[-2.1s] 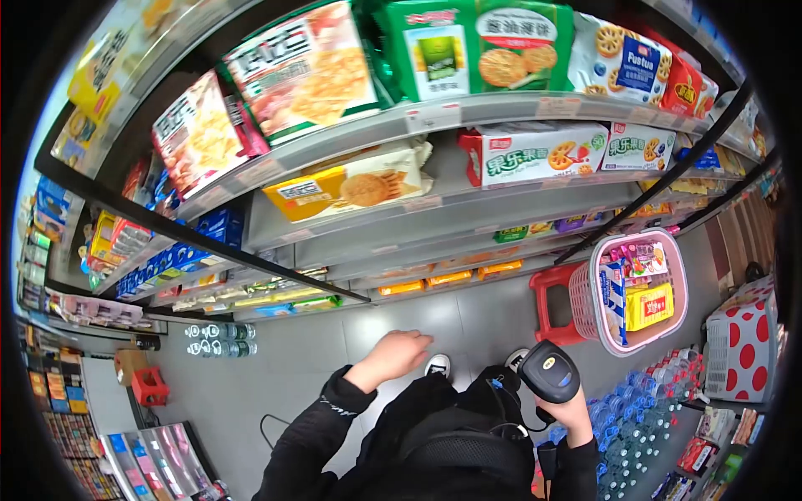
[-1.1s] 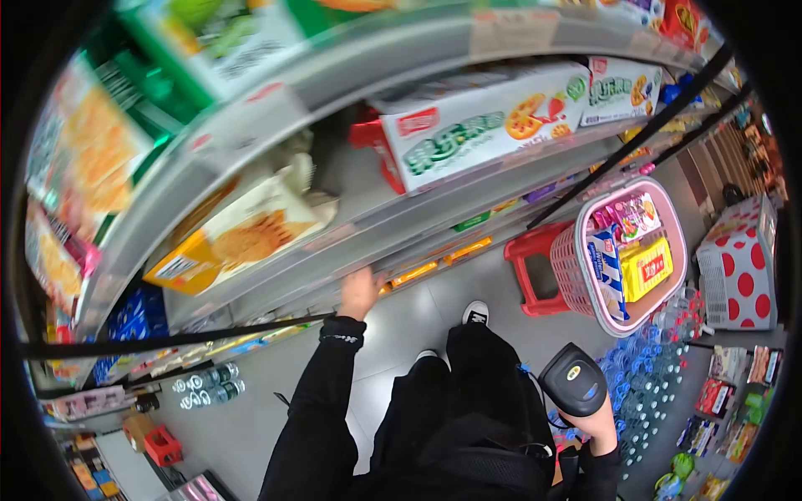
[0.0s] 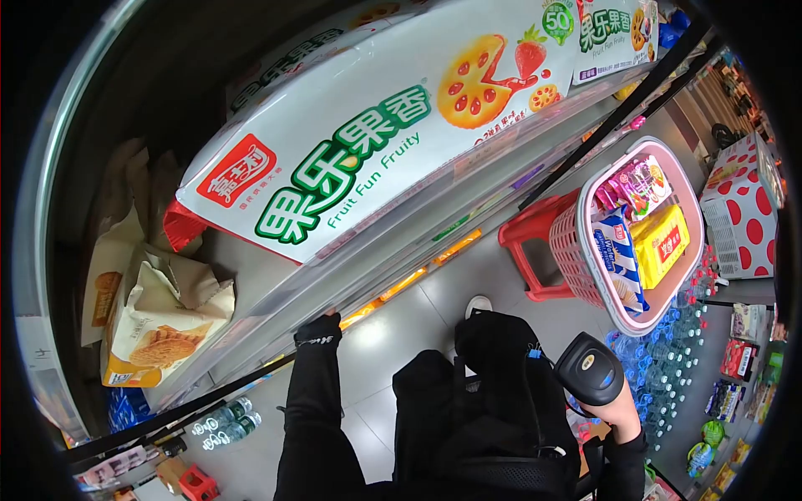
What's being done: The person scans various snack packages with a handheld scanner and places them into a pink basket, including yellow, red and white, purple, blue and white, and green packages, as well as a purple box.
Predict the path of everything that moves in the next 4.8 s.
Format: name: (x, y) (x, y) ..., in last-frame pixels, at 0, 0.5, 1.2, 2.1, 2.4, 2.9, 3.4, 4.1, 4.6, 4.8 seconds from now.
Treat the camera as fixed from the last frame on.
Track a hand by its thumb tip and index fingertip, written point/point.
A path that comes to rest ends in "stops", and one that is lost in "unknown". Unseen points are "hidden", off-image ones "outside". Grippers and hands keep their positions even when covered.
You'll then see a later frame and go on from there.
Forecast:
black handheld barcode scanner: (590, 369) (594, 383) (591, 429) outside outside (663, 412) (715, 339) (707, 344) (702, 354) (694, 365)
blue and white wafer package: hidden hidden (409, 352) (380, 426) (390, 420) (504, 352) (654, 181) (619, 180) (647, 185) (647, 198)
right hand: (578, 400)/(586, 363) (580, 414)/(591, 372) (574, 467)/(587, 424) outside outside (652, 451)/(660, 416) (711, 369)/(711, 336) (703, 368)/(704, 344) (695, 385)/(697, 355) (683, 399)/(687, 372)

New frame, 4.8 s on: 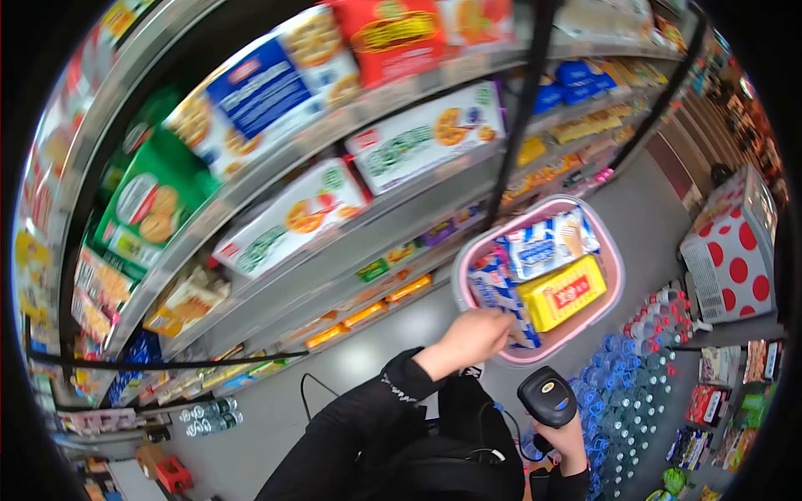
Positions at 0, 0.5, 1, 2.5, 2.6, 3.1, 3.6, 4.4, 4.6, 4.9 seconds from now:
black handheld barcode scanner: (548, 397) (380, 438) (306, 446) (386, 358) (389, 354) (398, 355) (378, 373) (366, 395) (331, 408) (282, 439)
blue and white wafer package: hidden hidden hidden hidden hidden hidden (288, 326) (261, 349) (244, 385) (217, 427)
left hand: (501, 335)/(509, 320) (288, 411)/(290, 402) (261, 415)/(262, 407) (319, 320)/(317, 321) (320, 315)/(318, 316) (322, 313)/(317, 313) (312, 329)/(306, 316) (294, 366)/(292, 342) (277, 401)/(280, 377) (255, 431)/(261, 406)
right hand: (532, 426)/(539, 402) (377, 465)/(378, 448) (310, 468)/(309, 451) (384, 383)/(387, 358) (386, 379)/(388, 354) (394, 379)/(396, 349) (377, 398)/(377, 371) (364, 423)/(366, 398) (336, 436)/(338, 415) (293, 461)/(291, 440)

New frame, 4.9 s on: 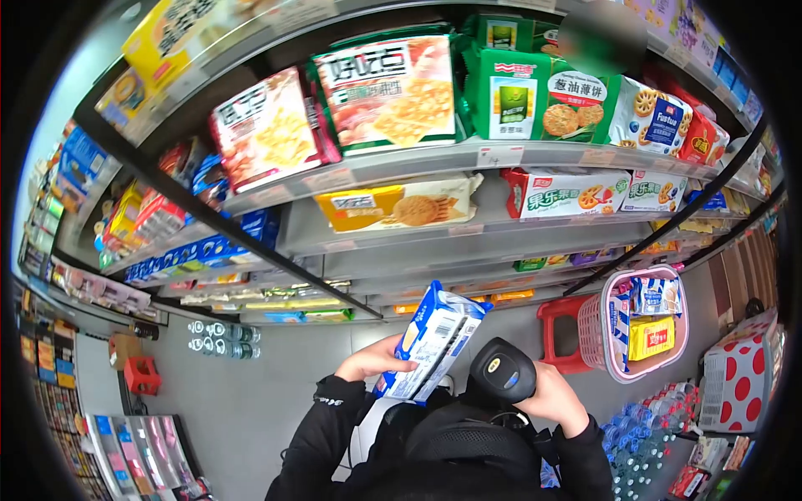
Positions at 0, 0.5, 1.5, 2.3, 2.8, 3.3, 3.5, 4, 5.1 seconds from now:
black handheld barcode scanner: (503, 372) (483, 400) (655, 378) (681, 384) (675, 387) (672, 385) (673, 385) (651, 378) (576, 344)
blue and white wafer package: (432, 343) (437, 360) (585, 341) (660, 326) (646, 328) (649, 332) (655, 332) stops
left hand: (417, 366)/(427, 340) (419, 387)/(434, 361) (608, 356)/(605, 335) (670, 338)/(679, 315) (663, 340)/(668, 320) (658, 341)/(664, 329) (656, 340)/(666, 331) (570, 355)/(573, 342) (473, 311)/(476, 297)
right hand: (513, 397)/(513, 374) (495, 426)/(499, 403) (652, 397)/(655, 382) (677, 396)/(678, 392) (672, 399)/(673, 393) (669, 400)/(670, 390) (667, 402)/(671, 389) (642, 400)/(647, 383) (567, 374)/(574, 350)

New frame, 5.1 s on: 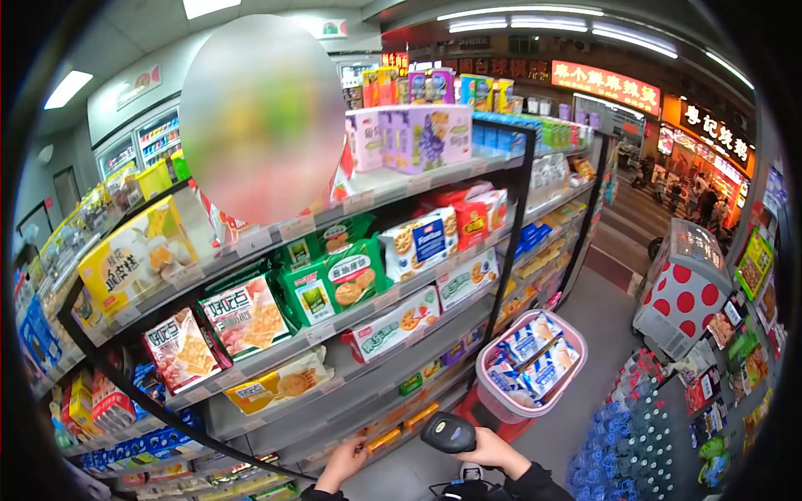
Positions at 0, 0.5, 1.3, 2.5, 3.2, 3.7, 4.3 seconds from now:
black handheld barcode scanner: (449, 433) (485, 418) (521, 394) (476, 423) (389, 494) outside outside
green pineapple cake package: (420, 377) (420, 377) hidden (401, 442) outside (306, 496) (347, 476)
left hand: (366, 449)/(365, 439) (395, 442)/(392, 434) (424, 382)/(415, 372) (394, 449)/(385, 440) (312, 499)/(353, 491) (291, 491)/(335, 479) (353, 476)/(362, 462)
right hand: (454, 455)/(452, 438) (488, 437)/(486, 425) (521, 404)/(520, 396) (485, 441)/(477, 425) (412, 500)/(397, 487) outside outside

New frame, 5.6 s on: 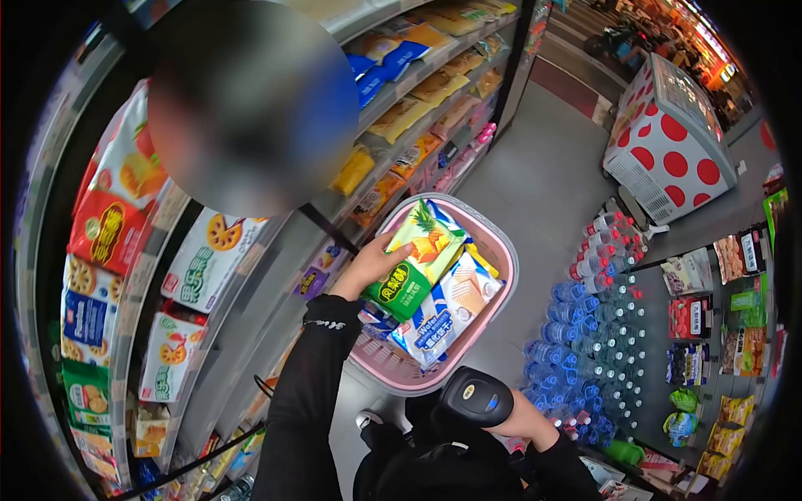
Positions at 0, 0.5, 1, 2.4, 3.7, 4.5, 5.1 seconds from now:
black handheld barcode scanner: (475, 398) (481, 381) (456, 397) (328, 487) (375, 420) (364, 429) (372, 419)
left hand: (410, 248)/(399, 239) (414, 242)/(395, 226) (380, 264)/(370, 244) (252, 451)/(249, 443) (268, 323)/(258, 318) unknown
right hand: (477, 426)/(475, 401) (481, 409)/(478, 382) (458, 425)/(454, 399) outside/(332, 490) (377, 439)/(376, 416) (367, 446)/(364, 424) (373, 439)/(374, 420)

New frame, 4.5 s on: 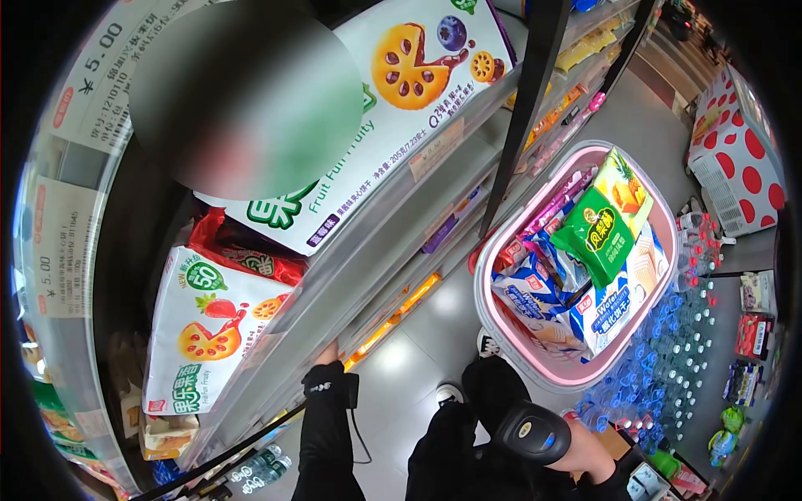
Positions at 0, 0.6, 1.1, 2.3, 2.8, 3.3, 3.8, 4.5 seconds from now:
black handheld barcode scanner: (531, 435) (538, 420) (524, 446) outside outside outside (681, 438) (704, 363)
green pineapple cake package: hidden hidden (360, 322) outside outside outside (551, 498) (566, 365)
right hand: (534, 457)/(531, 427) (540, 447)/(540, 421) (524, 474)/(526, 449) outside outside outside (678, 471)/(678, 432) (700, 409)/(694, 359)

